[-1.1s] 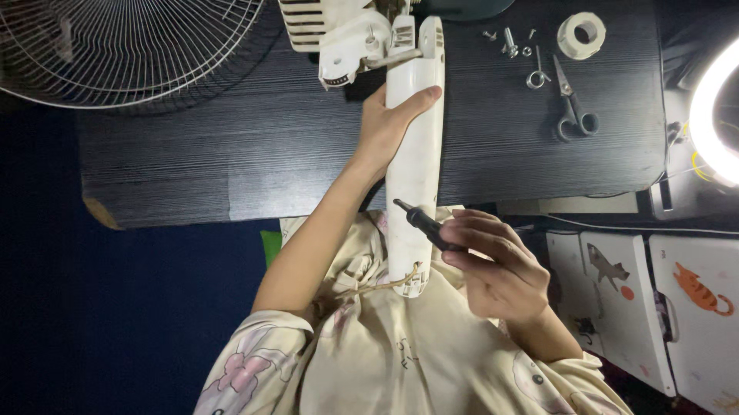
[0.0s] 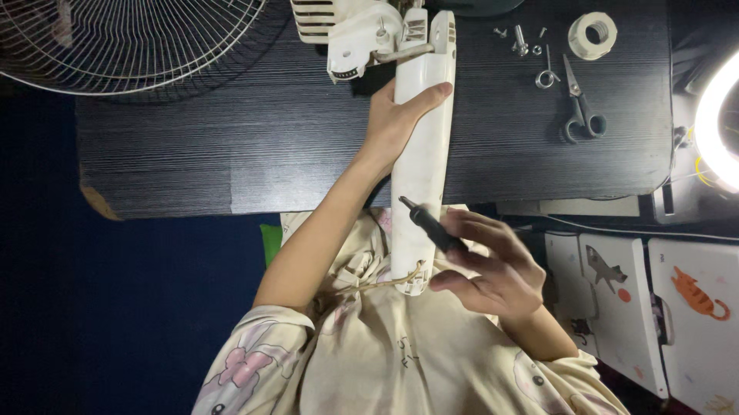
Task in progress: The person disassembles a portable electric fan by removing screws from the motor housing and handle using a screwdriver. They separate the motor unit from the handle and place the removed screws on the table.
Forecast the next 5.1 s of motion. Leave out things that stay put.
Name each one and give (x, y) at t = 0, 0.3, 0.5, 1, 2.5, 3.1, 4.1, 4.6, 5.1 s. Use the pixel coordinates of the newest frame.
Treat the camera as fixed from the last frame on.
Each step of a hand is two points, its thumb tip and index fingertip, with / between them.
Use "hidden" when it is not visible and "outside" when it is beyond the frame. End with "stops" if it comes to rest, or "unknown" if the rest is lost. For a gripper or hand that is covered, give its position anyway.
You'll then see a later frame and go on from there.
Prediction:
white fan handle with blue control panel: (420, 158) (421, 159) (421, 159) (421, 158) (424, 198) (426, 198) (353, 166) (343, 174) (359, 185)
white fan motor unit: (346, 18) (346, 18) (346, 18) (346, 18) outside outside (331, 25) (329, 11) outside
black-handled screwdriver: (433, 227) (434, 228) (439, 223) (468, 252) (476, 275) hidden hidden hidden (503, 130)
small silver screw: hidden hidden hidden (403, 198) hidden hidden (457, 96) (457, 96) (462, 99)
left hand: (447, 89)/(441, 80) (447, 90)/(440, 81) (448, 89)/(441, 82) (446, 87)/(443, 82) (366, 26)/(385, 26) (328, 66)/(393, 42) (217, 101)/(277, 80) (209, 94)/(271, 81) (226, 93)/(281, 88)
right hand: (431, 277)/(453, 249) (442, 258)/(448, 258) (451, 253)/(456, 261) (437, 252)/(452, 219) (436, 287)/(458, 215) (493, 252)/(443, 228) (455, 236)/(456, 229) (450, 252)/(452, 244) (460, 105)/(472, 97)

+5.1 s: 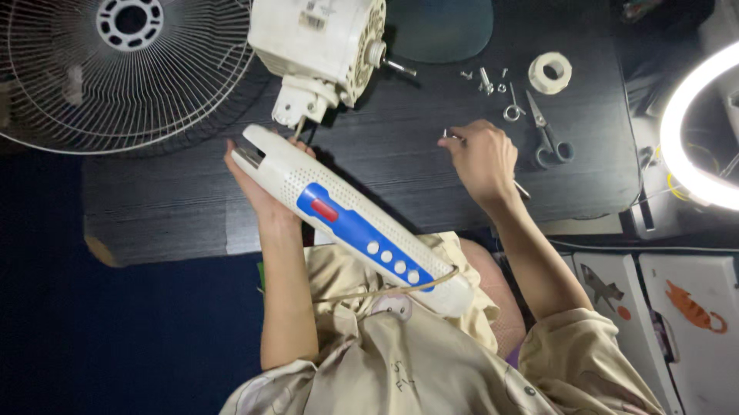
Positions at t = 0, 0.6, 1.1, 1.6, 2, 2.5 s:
white fan handle with blue control panel: (352, 222) (366, 219) (385, 200) (415, 190) (426, 209) (433, 178)
black-handled screwdriver: (485, 161) hidden hidden hidden hidden (508, 294)
small silver screw: (446, 134) (486, 99) (480, 105) stops
left hand: (222, 146)/(273, 138) (231, 154)/(283, 137) (249, 153)/(286, 121) (273, 149)/(319, 119) (264, 143)/(315, 118) (291, 136)/(327, 132)
right hand: (442, 141)/(453, 133) (503, 106)/(505, 109) (463, 263)/(498, 215) (497, 256)/(524, 220) (512, 267)/(542, 230) (546, 220)/(520, 217)

